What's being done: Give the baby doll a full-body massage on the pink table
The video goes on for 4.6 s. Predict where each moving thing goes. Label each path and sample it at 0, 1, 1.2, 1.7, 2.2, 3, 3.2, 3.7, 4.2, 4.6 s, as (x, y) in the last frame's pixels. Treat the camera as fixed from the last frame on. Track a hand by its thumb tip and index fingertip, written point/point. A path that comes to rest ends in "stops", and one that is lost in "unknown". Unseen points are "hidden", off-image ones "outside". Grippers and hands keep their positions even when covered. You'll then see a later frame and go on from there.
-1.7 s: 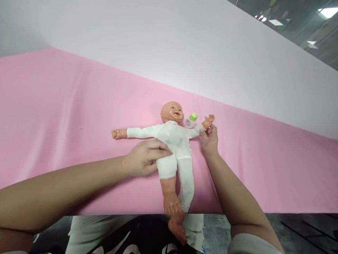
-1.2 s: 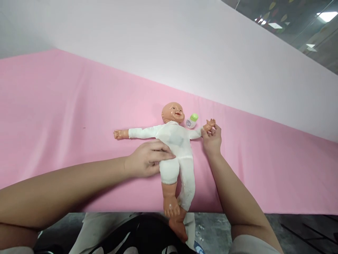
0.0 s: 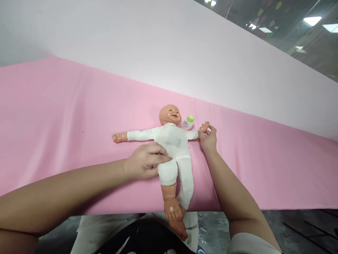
left hand: (166, 165)/(173, 162) (168, 176)/(172, 173) (168, 173)/(173, 170) (161, 145)/(162, 146) (162, 154)/(166, 155) (155, 144)/(156, 148) (156, 143)/(158, 147) (165, 172)/(175, 170) (159, 145)/(164, 147) (158, 144)/(162, 144)
right hand: (199, 130)/(208, 125) (204, 128)/(209, 125) (198, 130)/(204, 129) (181, 139)/(178, 133) (198, 130)/(201, 123) (184, 138)/(180, 129) (182, 139)/(177, 132) (203, 128)/(206, 126) (193, 130)/(197, 122) (182, 139)/(177, 131)

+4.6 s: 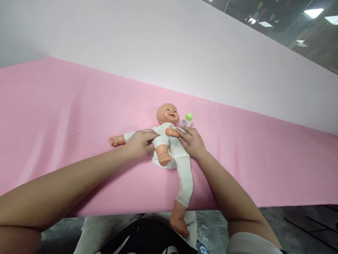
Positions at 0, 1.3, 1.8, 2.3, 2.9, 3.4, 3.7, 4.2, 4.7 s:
baby doll with white cloth body: (170, 143) (162, 139) stops
left hand: (155, 143)/(160, 143) (157, 139)/(148, 142) (154, 135)/(148, 126) (154, 138)/(154, 121) (153, 138)/(158, 124) (134, 116)/(125, 106) (154, 137)/(153, 111) (161, 145)/(166, 127) (135, 114)/(136, 117)
right hand: (180, 138)/(176, 130) (175, 154)/(170, 139) (161, 179)/(151, 171) (176, 150)/(173, 140) (160, 181)/(165, 161) (160, 243)/(160, 206) (156, 226)/(153, 197) (165, 161)/(166, 144) (158, 238)/(156, 201)

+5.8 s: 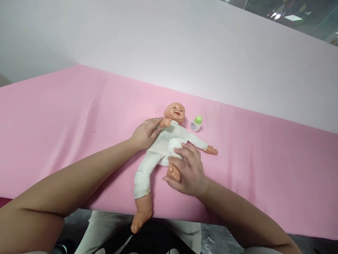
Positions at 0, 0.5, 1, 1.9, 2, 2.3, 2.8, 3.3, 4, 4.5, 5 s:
left hand: (160, 128)/(163, 118) (143, 112)/(140, 110) (159, 132)/(167, 122) (148, 120)/(144, 115) (147, 120)/(144, 114) (159, 129)/(163, 117) (160, 133)/(168, 124) (146, 119)/(144, 114) (160, 130)/(165, 119) (158, 127)/(162, 116) (145, 117)/(145, 115)
right hand: (164, 178)/(169, 162) (154, 250)/(163, 205) (172, 172)/(178, 155) (159, 241)/(168, 203) (156, 239)/(166, 203) (163, 221)/(165, 190) (174, 161)/(173, 146) (157, 233)/(163, 205) (176, 165)/(179, 148) (176, 159)/(178, 142) (161, 232)/(169, 205)

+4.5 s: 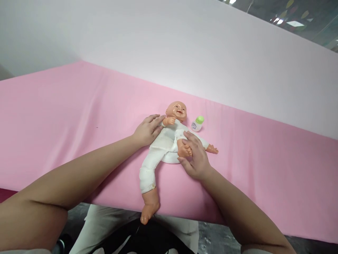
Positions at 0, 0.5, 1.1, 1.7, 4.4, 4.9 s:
baby doll with white cloth body: (171, 139) (172, 140) (172, 139) (172, 139) (165, 150) (165, 146)
left hand: (161, 126)/(164, 116) (147, 116)/(147, 114) (164, 131)/(170, 123) (153, 118)/(153, 111) unknown
right hand: (178, 159)/(181, 142) (162, 229)/(170, 204) (182, 159)/(184, 143) (170, 188)/(171, 170) (178, 156)/(188, 129) (175, 153)/(178, 134)

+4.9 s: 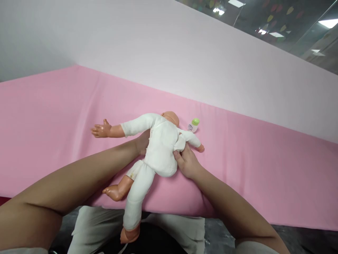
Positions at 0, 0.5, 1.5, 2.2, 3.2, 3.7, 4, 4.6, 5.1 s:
baby doll with white cloth body: (163, 145) (167, 140) (168, 128) (170, 131) (170, 135) (171, 134) (171, 134) (171, 137) (171, 138)
right hand: (173, 151)/(175, 134) (177, 144)/(176, 138) (171, 152)/(179, 132) (169, 155)/(179, 133) (174, 157)/(174, 150) (178, 154)/(177, 144) (173, 154)/(169, 147) (173, 153)/(171, 144) (177, 149)/(175, 140)

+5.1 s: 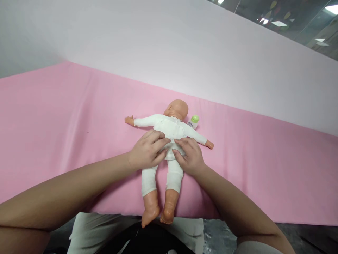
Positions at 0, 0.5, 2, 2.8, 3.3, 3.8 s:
left hand: (166, 149)/(170, 143) (164, 144)/(165, 145) (171, 139)/(173, 127) (172, 140)/(173, 127) (162, 128)/(150, 137) (168, 129)/(161, 131)
right hand: (174, 150)/(173, 141) (175, 146)/(173, 143) (174, 139)/(174, 127) (173, 138)/(174, 127) (180, 135)/(180, 127) (184, 128)/(174, 127)

